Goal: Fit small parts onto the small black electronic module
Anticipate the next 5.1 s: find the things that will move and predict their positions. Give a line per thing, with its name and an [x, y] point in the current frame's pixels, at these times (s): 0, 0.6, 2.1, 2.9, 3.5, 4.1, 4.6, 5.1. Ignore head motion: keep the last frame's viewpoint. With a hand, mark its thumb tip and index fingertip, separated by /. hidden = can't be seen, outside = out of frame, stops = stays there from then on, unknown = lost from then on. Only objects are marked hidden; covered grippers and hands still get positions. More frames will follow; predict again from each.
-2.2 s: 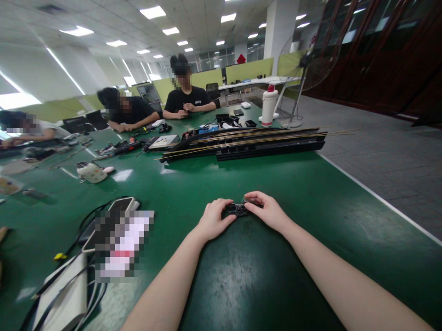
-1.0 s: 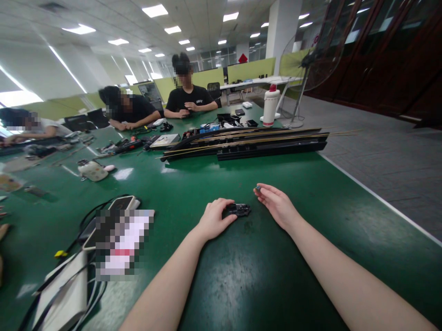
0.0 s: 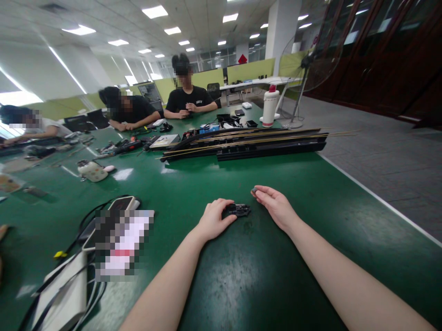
small gray wheel-like part: [254, 190] [239, 208] [240, 207] [239, 207] [241, 212] [241, 209] [247, 198] [252, 193]
right hand: [256, 192]/[255, 188] [243, 211]/[238, 205] [245, 215]/[239, 203] [245, 212]/[239, 201] [243, 218]/[238, 211] [244, 212]/[240, 206] [247, 203]/[247, 196] [254, 196]/[255, 190]

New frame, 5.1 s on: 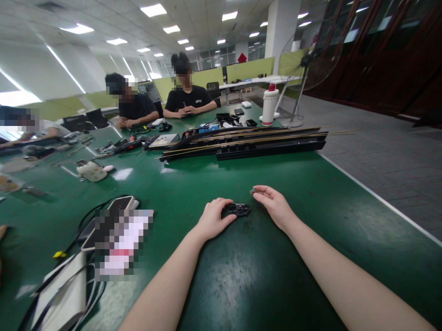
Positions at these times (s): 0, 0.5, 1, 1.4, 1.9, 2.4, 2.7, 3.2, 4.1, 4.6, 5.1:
small gray wheel-like part: [251, 192] [255, 191] [255, 191] [253, 191] [247, 194] [239, 205] [239, 209] [239, 211] [239, 206] stops
left hand: [234, 216]/[234, 203] [234, 217]/[234, 203] [234, 216]/[234, 203] [234, 216]/[234, 203] [234, 216]/[234, 203] [234, 216]/[234, 203] [233, 216]/[234, 203] [234, 215]/[235, 203] [231, 210]/[233, 201] [229, 207]/[233, 200] [233, 215]/[233, 198]
right hand: [253, 195]/[254, 189] [257, 192]/[257, 187] [257, 192]/[258, 186] [256, 192]/[257, 187] [248, 199]/[248, 192] [243, 208]/[240, 201] [241, 214]/[236, 209] [243, 218]/[236, 208] [244, 213]/[238, 202] [244, 211]/[239, 201] [244, 215]/[238, 202]

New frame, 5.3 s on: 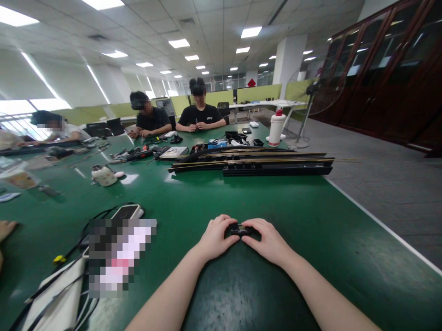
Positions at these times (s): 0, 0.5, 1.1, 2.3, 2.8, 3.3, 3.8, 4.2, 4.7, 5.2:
small gray wheel-like part: [241, 229] [242, 228] [242, 229] [258, 211] [264, 208] [265, 207] [252, 215] [244, 228] stops
right hand: [245, 238]/[241, 228] [245, 234]/[241, 228] [246, 235]/[241, 227] [259, 214]/[260, 210] [267, 208]/[268, 205] [268, 207]/[268, 205] [254, 219]/[252, 213] [246, 232]/[242, 226] [246, 233]/[241, 226] [246, 236]/[242, 228]

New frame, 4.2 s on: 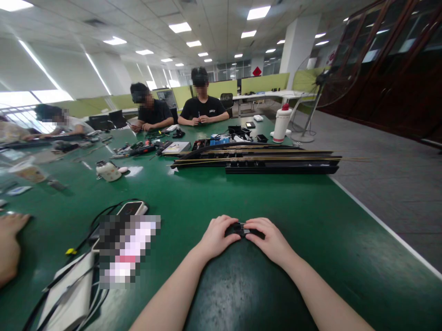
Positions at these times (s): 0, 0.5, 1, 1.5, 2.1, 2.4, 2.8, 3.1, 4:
small gray wheel-like part: [245, 230] [245, 230] [245, 231] [245, 226] [245, 229] [244, 226] [244, 228] [245, 230] [257, 214]
right hand: [248, 234]/[243, 228] [248, 235]/[242, 228] [248, 237]/[243, 229] [250, 233]/[245, 222] [250, 234]/[245, 222] [248, 234]/[243, 222] [247, 233]/[243, 226] [247, 236]/[243, 230] [258, 218]/[259, 210]

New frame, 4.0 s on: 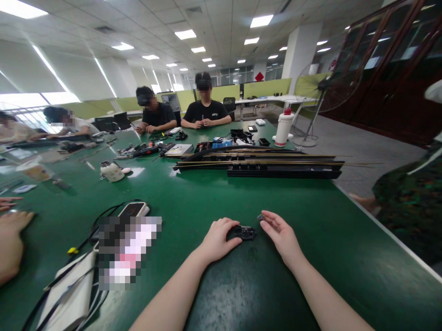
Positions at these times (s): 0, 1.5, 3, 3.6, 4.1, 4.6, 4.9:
small gray wheel-like part: [259, 218] [268, 214] [246, 233] stops
right hand: [260, 222]/[261, 213] [271, 215]/[270, 210] [249, 241]/[244, 227] stops

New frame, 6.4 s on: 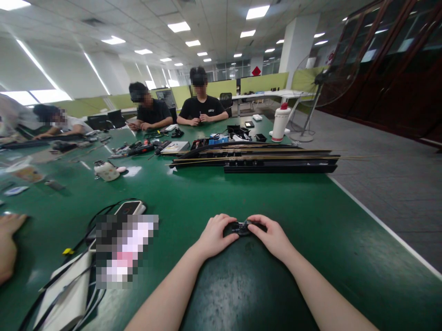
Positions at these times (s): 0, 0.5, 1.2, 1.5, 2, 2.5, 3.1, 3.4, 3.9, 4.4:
small gray wheel-like part: [247, 223] [254, 213] [262, 208] [264, 208] [261, 210] [250, 218] [240, 229] [240, 229] [249, 217] [243, 225]
right hand: [249, 225]/[247, 221] [255, 216]/[255, 212] [266, 210]/[264, 206] [267, 209]/[264, 205] [264, 210]/[262, 206] [251, 221]/[250, 215] [247, 232]/[240, 229] [243, 236]/[241, 229] [249, 222]/[249, 215] [246, 228]/[245, 221]

